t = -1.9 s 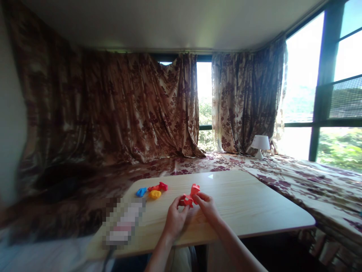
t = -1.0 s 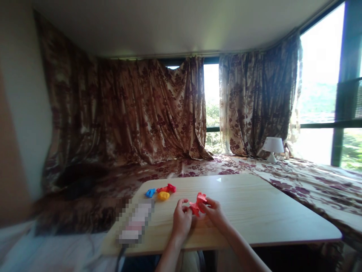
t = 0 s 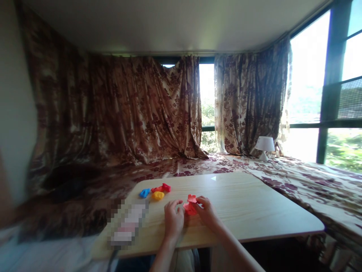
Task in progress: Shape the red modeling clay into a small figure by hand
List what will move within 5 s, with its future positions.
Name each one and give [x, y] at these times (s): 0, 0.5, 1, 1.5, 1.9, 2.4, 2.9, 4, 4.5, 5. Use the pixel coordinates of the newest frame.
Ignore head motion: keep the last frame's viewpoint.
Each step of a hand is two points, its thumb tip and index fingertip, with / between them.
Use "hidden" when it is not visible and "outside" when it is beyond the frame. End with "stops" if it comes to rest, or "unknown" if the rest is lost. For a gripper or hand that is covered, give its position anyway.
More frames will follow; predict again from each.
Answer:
left hand: [179, 207]/[183, 202] [187, 203]/[188, 201] [189, 202]/[191, 202] [189, 201]/[191, 199] [189, 200]/[191, 199] [190, 199]/[191, 197] [190, 200]/[191, 198] [190, 202]/[193, 201] stops
right hand: [193, 202]/[190, 204] [193, 202]/[191, 206] [197, 201]/[195, 189] [194, 201]/[192, 203] [195, 202]/[192, 203] [194, 202]/[191, 203] [196, 199]/[193, 199] [193, 200]/[188, 198] [197, 200]/[193, 196] [204, 204]/[197, 197]

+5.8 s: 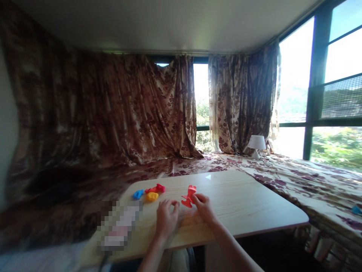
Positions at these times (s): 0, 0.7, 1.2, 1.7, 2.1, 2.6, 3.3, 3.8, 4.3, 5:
red modeling clay piece: [189, 196] [189, 198] [186, 199] [177, 193] [179, 194] [178, 195] [180, 196] [178, 197] [177, 195] [178, 194]
left hand: [178, 202]/[179, 204] [188, 206]/[184, 196] [185, 203]/[183, 199] [174, 198]/[174, 197] [177, 197]/[179, 198] [183, 198]/[185, 197] [177, 198]/[180, 200] [177, 198]/[180, 198] [176, 197]/[179, 193] [178, 198]/[181, 197]
right hand: [192, 195]/[191, 203] [192, 196]/[191, 204] [190, 198]/[188, 202] [189, 199]/[185, 190] [185, 197]/[179, 194] [184, 196]/[179, 201] [182, 194]/[179, 197] [183, 194]/[180, 193] [185, 201]/[180, 198] [186, 202]/[182, 201]

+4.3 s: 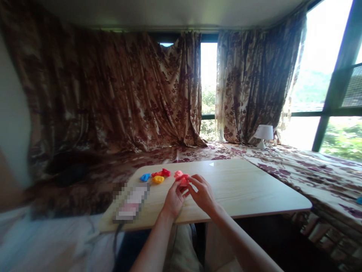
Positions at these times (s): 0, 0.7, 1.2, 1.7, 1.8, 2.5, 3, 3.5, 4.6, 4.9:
red modeling clay piece: [182, 178] [183, 178] [185, 178] [186, 177] [186, 176] [188, 179] [189, 178] [192, 177] [189, 180] [190, 180]
left hand: [181, 181]/[184, 177] [183, 181]/[186, 181] [187, 182]/[189, 179] [189, 182]/[189, 180] [188, 182]/[189, 181] [190, 183]/[190, 181] [190, 183]/[189, 182] [190, 185]/[191, 182] [189, 175]/[190, 175] [190, 175]/[190, 175]
right hand: [190, 185]/[185, 181] [190, 185]/[187, 184] [189, 186]/[187, 183] [190, 184]/[187, 185] [191, 183]/[187, 185] [192, 183]/[189, 188] [192, 182]/[189, 190] [192, 181]/[189, 183] [190, 184]/[187, 188] [190, 184]/[187, 189]

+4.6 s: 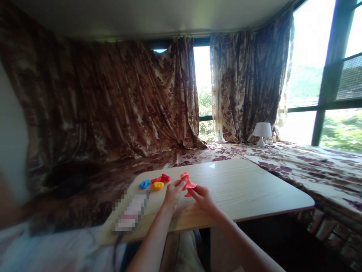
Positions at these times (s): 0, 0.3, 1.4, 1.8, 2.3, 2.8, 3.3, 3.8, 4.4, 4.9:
left hand: [188, 179]/[189, 180] [188, 179]/[189, 180] [187, 187]/[187, 181] [185, 184]/[186, 184] [184, 185]/[183, 184] [183, 184]/[182, 183] [184, 183]/[184, 184] [185, 185]/[186, 188] [187, 186]/[188, 185] [184, 184]/[185, 183]
right hand: [189, 189]/[187, 193] [189, 189]/[187, 193] [192, 186]/[189, 190] [188, 191]/[188, 193] [189, 190]/[190, 193] [189, 190]/[189, 193] [189, 191]/[189, 187] [191, 192]/[189, 192] [191, 191]/[192, 196] [196, 195]/[191, 188]

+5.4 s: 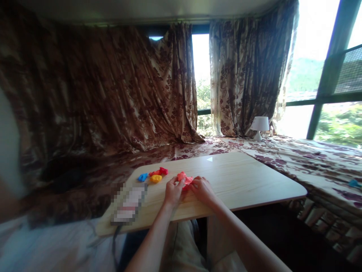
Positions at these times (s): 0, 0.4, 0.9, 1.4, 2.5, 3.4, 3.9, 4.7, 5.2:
red modeling clay piece: [184, 181] [185, 175] [188, 177] [178, 174] [187, 176] stops
right hand: [191, 185]/[191, 188] [194, 179]/[191, 184] [195, 177]/[193, 181] [185, 180]/[179, 179] [190, 182]/[187, 181] [190, 181]/[186, 181] [192, 180]/[189, 184] [189, 183]/[185, 179] [190, 181]/[187, 179]

